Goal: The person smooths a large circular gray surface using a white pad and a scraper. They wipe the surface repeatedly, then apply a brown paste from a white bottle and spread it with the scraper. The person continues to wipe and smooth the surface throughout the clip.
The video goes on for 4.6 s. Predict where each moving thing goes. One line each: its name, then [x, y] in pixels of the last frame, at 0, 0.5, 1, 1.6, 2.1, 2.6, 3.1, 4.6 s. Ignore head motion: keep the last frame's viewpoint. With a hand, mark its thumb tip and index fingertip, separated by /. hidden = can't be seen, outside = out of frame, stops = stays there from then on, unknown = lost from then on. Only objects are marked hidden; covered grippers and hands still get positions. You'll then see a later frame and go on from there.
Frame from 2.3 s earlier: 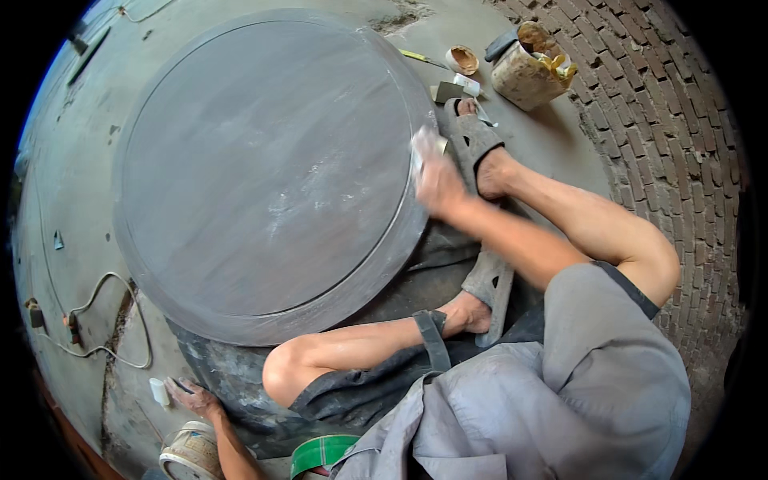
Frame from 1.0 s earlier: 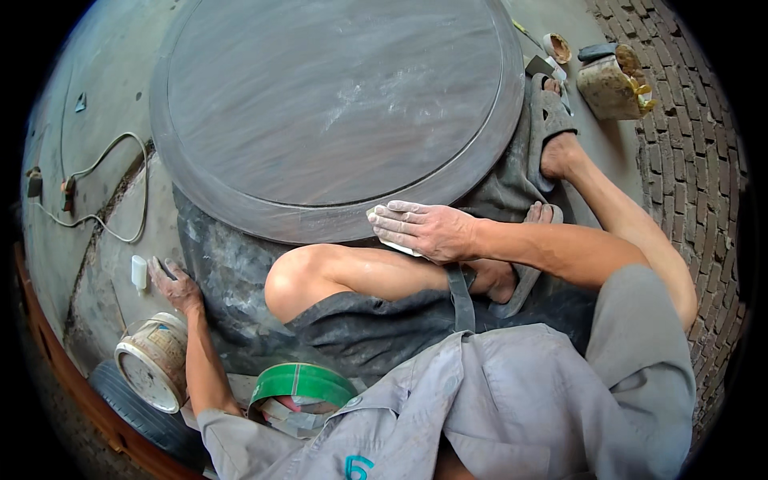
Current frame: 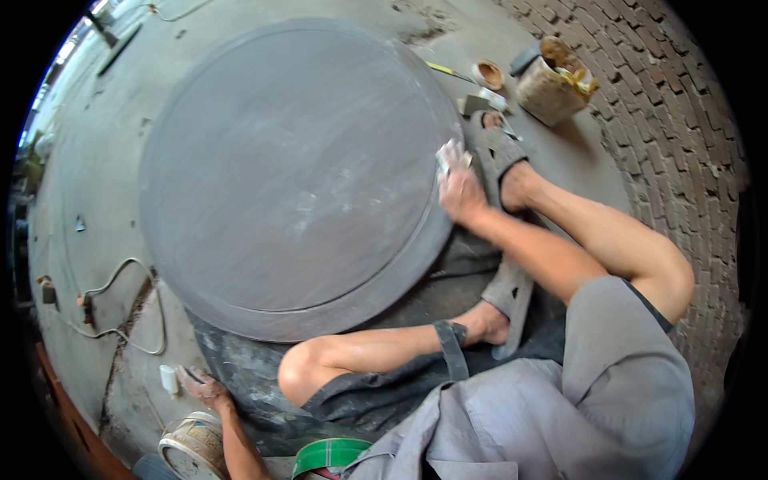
white folded sanding pad: [450, 156] [447, 181] [371, 61] outside [397, 57] [374, 39] [269, 40] [177, 131]
left hand: [197, 367]/[180, 364] [219, 339]/[206, 338] [326, 375]/[300, 370] [340, 377]/[300, 369] [317, 380]/[293, 377] [227, 248]/[199, 252] [230, 251]/[201, 253] unknown
right hand: [445, 175]/[448, 149] [447, 195]/[448, 165] [375, 64]/[372, 48] outside [384, 65]/[386, 49] [350, 52]/[350, 36] [261, 65]/[256, 55] [188, 142]/[175, 137]

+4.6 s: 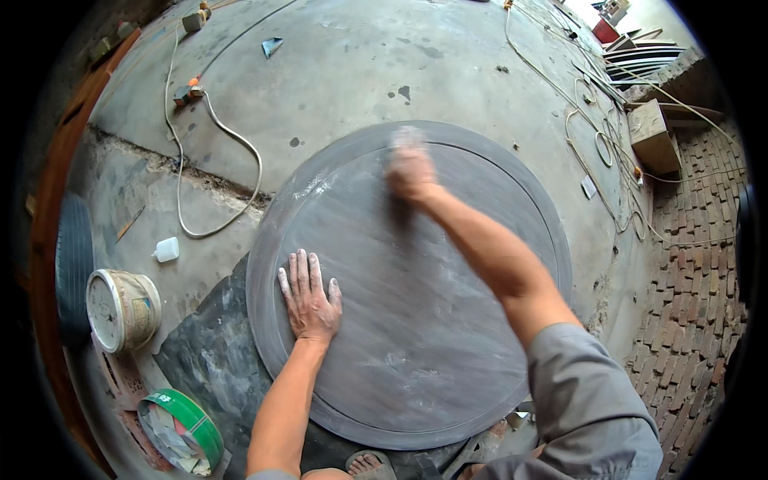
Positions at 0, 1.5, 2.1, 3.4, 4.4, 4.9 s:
white folded sanding pad: [406, 139] [539, 212] [489, 148] [452, 137] [377, 122] [452, 122]
right hand: [400, 161]/[398, 138] [534, 226]/[537, 205] [471, 158]/[465, 139] [450, 152]/[443, 135] [383, 135]/[386, 133] [455, 129]/[454, 127]

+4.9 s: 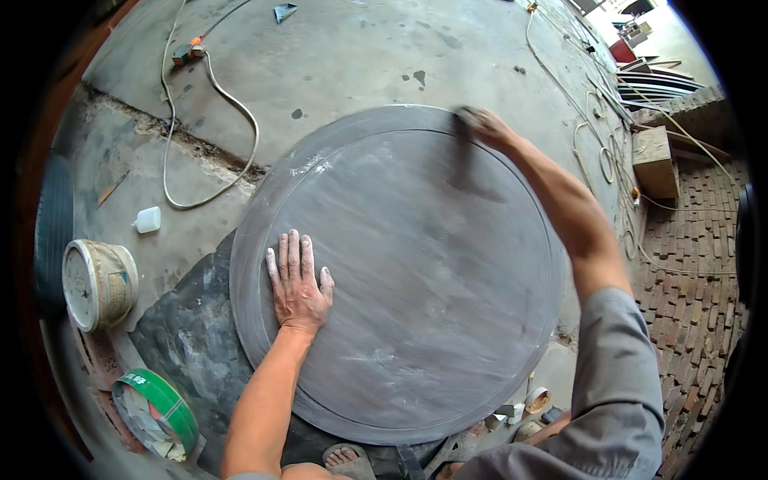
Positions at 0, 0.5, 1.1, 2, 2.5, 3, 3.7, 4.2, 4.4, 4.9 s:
white folded sanding pad: [463, 115] [555, 183] [566, 234] [499, 399] [484, 407] [426, 435] [461, 425] [481, 412] [437, 434] [377, 367]
right hand: [466, 123]/[464, 121] [536, 177]/[530, 171] [556, 234]/[551, 229] [501, 394]/[506, 384] [473, 412]/[475, 409] [426, 433]/[412, 432] [466, 422]/[448, 424] [477, 415]/[462, 417] [438, 433]/[424, 437] [393, 382]/[385, 377]

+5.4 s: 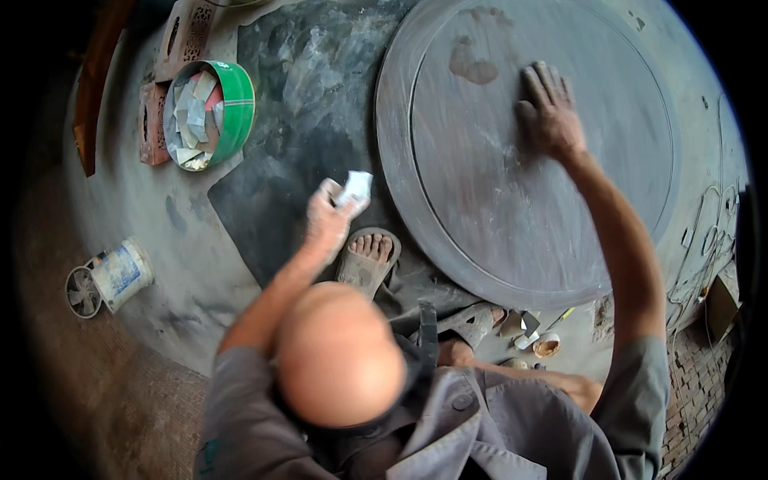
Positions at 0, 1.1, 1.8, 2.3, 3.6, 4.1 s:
white folded sanding pad: [355, 188] [435, 261] [405, 190] [393, 185] [383, 56] [381, 179]
left hand: [354, 199]/[346, 197] [435, 253]/[421, 238] [406, 195]/[391, 178] [393, 172]/[383, 156] [392, 52]/[391, 52] [382, 173]/[376, 161]
right hand: [520, 105]/[520, 74] [560, 106]/[550, 73] unknown

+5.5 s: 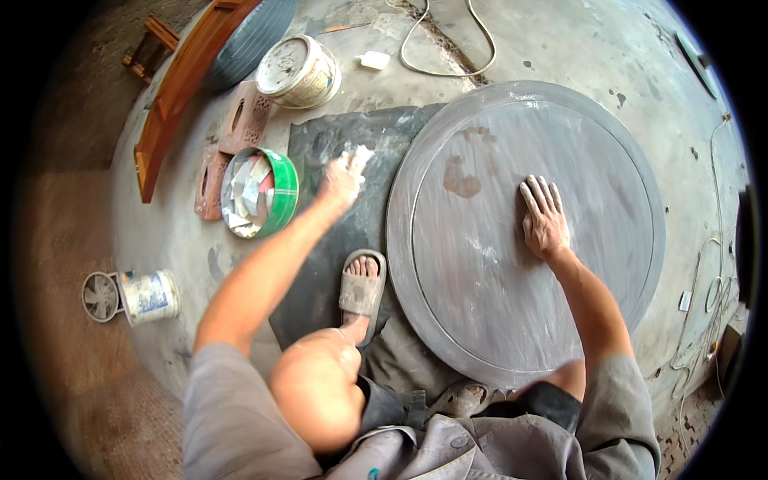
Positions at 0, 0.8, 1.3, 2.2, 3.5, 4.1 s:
white folded sanding pad: [358, 160] [436, 126] [464, 104] [485, 90] [608, 111] [505, 83]
left hand: [364, 156]/[367, 156] [448, 127]/[452, 119] [472, 108]/[471, 107] [488, 95]/[487, 96] [611, 115]/[603, 112] [513, 87]/[518, 85]
right hand: [536, 217]/[531, 185] [541, 232]/[536, 195] [538, 229]/[533, 194] [532, 227]/[528, 192] [533, 213]/[546, 185] [539, 217]/[548, 188]

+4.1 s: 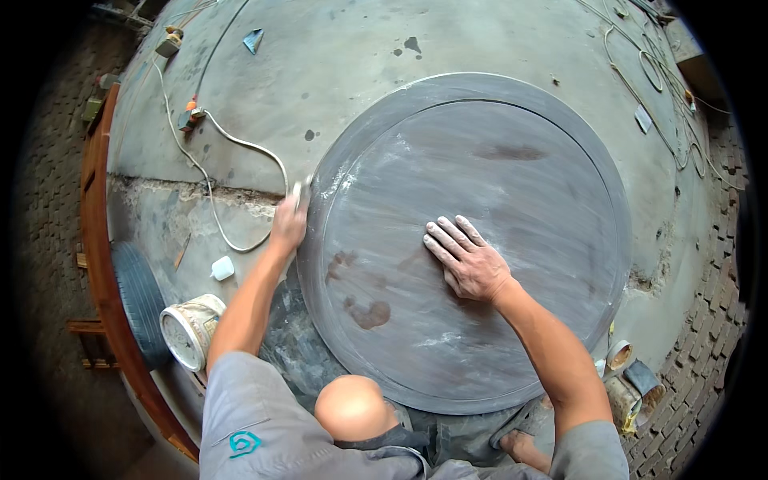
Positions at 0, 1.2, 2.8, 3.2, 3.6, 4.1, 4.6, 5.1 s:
white folded sanding pad: [301, 191] [312, 266] [308, 281] [325, 187] [390, 121] [508, 112] [559, 137] [540, 150]
left hand: [308, 188]/[312, 174] [319, 266]/[314, 236] [312, 285]/[307, 253] [331, 198]/[334, 161] [388, 143]/[402, 110] [475, 116]/[499, 95] [543, 138]/[566, 123] [518, 156]/[539, 139]
right hand: [446, 268]/[427, 239] [453, 266]/[432, 235] [454, 267]/[430, 234] [441, 267]/[422, 237] [546, 281]/[556, 248] [542, 277]/[553, 244] stops

